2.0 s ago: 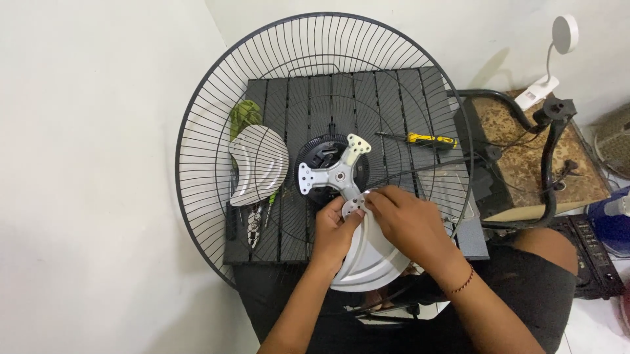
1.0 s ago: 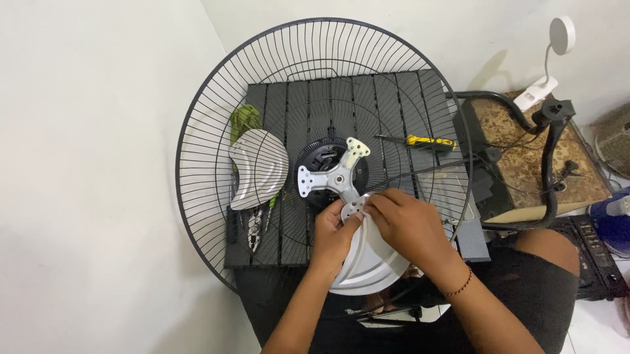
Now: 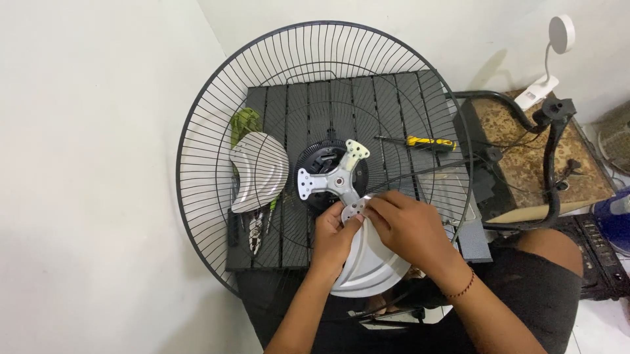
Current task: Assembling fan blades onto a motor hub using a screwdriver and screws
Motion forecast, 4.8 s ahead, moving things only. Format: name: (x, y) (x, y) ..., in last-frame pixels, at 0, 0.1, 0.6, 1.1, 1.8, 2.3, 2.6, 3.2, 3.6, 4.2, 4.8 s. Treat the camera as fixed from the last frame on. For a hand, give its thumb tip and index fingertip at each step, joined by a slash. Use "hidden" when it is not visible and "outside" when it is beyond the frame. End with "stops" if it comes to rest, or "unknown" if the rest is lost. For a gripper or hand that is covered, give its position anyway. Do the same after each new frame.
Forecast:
yellow and black screwdriver: (420, 143) (420, 143) (420, 143) (420, 143) (420, 143) (420, 143) (420, 143) (457, 129) (563, 217) (427, 241) (423, 241)
silver crescent fan blade: (371, 256) (371, 255) (371, 256) (371, 256) (371, 257) (371, 257) (376, 247) stops
right hand: (370, 211)/(368, 205) (372, 211)/(368, 206) (370, 210)/(366, 206) (367, 211)/(365, 207) (368, 212)/(367, 208) (368, 210)/(371, 207) (512, 119)/(508, 124) (464, 145)/(471, 130) (575, 228)/(611, 216) (432, 255)/(461, 237) (428, 253)/(456, 237)

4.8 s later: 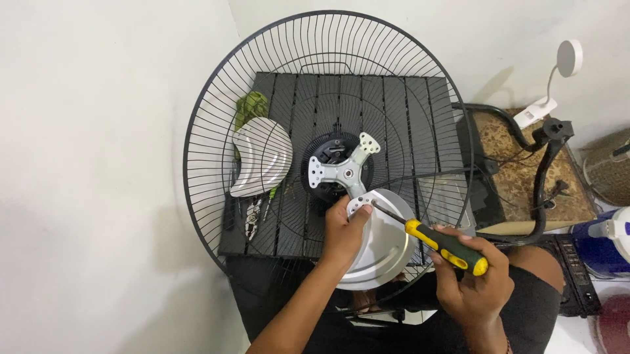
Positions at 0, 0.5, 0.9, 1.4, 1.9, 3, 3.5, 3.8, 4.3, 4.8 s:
yellow and black screwdriver: (433, 239) (421, 240) (412, 239) (409, 217) (399, 218) (400, 223) (396, 226) (396, 223) (397, 224) (386, 226)
right hand: (434, 252)/(464, 238) (419, 257)/(447, 239) (409, 263)/(430, 245) (426, 239)/(421, 225) (411, 248)/(410, 223) (417, 253)/(418, 223) (415, 257)/(410, 224) (414, 256)/(405, 233) (402, 252)/(398, 236) (405, 262)/(392, 236)

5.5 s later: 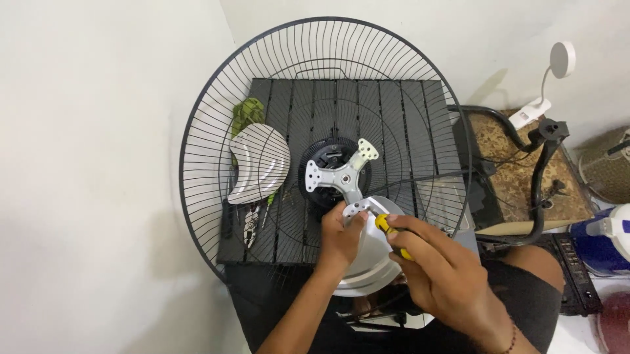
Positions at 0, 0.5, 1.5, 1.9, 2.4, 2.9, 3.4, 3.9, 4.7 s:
yellow and black screwdriver: (389, 229) (495, 205) (427, 152) stops
silver crescent fan blade: (373, 248) (379, 246) (378, 246) (379, 246) (380, 246) (382, 244) (382, 241) (385, 237) (378, 241)
small metal screw: hidden hidden hidden hidden hidden (467, 221) (419, 219) (361, 217) (355, 216)
right hand: (396, 254)/(394, 238) (529, 221)/(549, 203) (478, 202)/(474, 200) (463, 223)/(458, 226) (460, 225)/(453, 226) (473, 223)/(471, 223) (484, 224)/(480, 215) (368, 223)/(370, 217) (359, 219)/(355, 214)

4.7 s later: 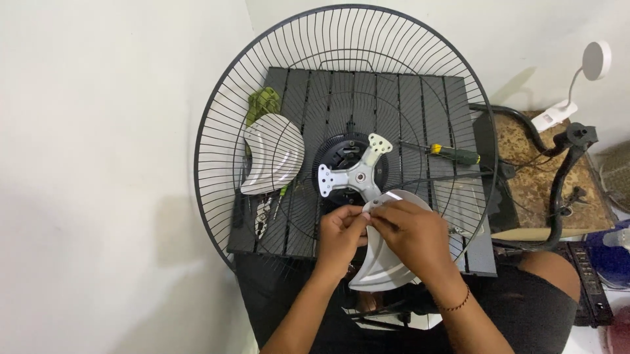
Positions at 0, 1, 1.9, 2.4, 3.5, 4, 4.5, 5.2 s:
yellow and black screwdriver: (445, 152) (445, 152) (445, 152) (445, 152) (445, 152) (445, 152) (447, 150) (541, 258)
right hand: (373, 218)/(370, 213) (374, 213)/(367, 209) (372, 217)/(369, 211) (371, 217)/(369, 209) (371, 216)/(369, 211) (527, 143)/(524, 164) (454, 162)/(455, 144) (543, 267)/(566, 252)

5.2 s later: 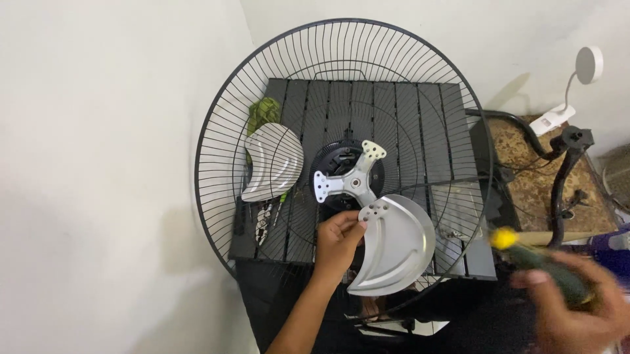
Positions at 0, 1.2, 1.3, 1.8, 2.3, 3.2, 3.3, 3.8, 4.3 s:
yellow and black screwdriver: (532, 261) (411, 261) (394, 261) (380, 253) (377, 252) (380, 253) (379, 253) (389, 251) (378, 250)
right hand: (535, 270)/(556, 255) (408, 281)/(428, 259) (393, 290)/(404, 266) (375, 278)/(362, 264) (371, 282)/(365, 267) (383, 279)/(368, 266) (372, 284)/(369, 267) (395, 274)/(379, 264) (375, 283)/(370, 266)

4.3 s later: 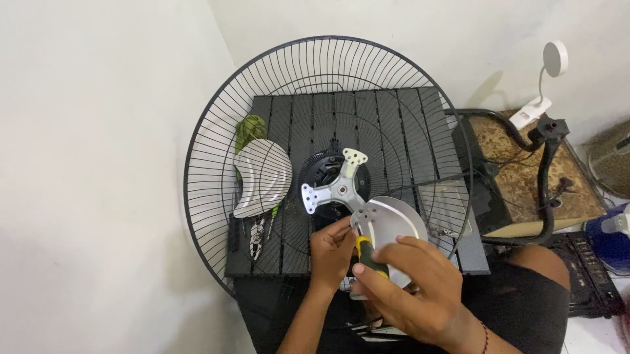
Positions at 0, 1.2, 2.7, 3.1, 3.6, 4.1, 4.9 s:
yellow and black screwdriver: (366, 253) (366, 247) (362, 254) (366, 257) (386, 252) (502, 145) (427, 150)
silver crescent fan blade: (391, 239) (392, 241) (393, 242) (392, 241) (373, 252) (300, 255) (403, 226)
small metal screw: (356, 223) (364, 224) (361, 227) (363, 224) (375, 216) stops
left hand: (356, 230)/(361, 215) (357, 231)/(363, 216) (357, 229)/(360, 217) (365, 237)/(363, 217) (357, 239)/(352, 219) (368, 261)/(333, 197) (238, 278)/(235, 270)
right hand: (362, 284)/(356, 268) (376, 286)/(351, 268) (367, 299)/(341, 281) (371, 284)/(352, 272) (390, 276)/(396, 262) (512, 148)/(532, 147) (451, 156)/(453, 153)

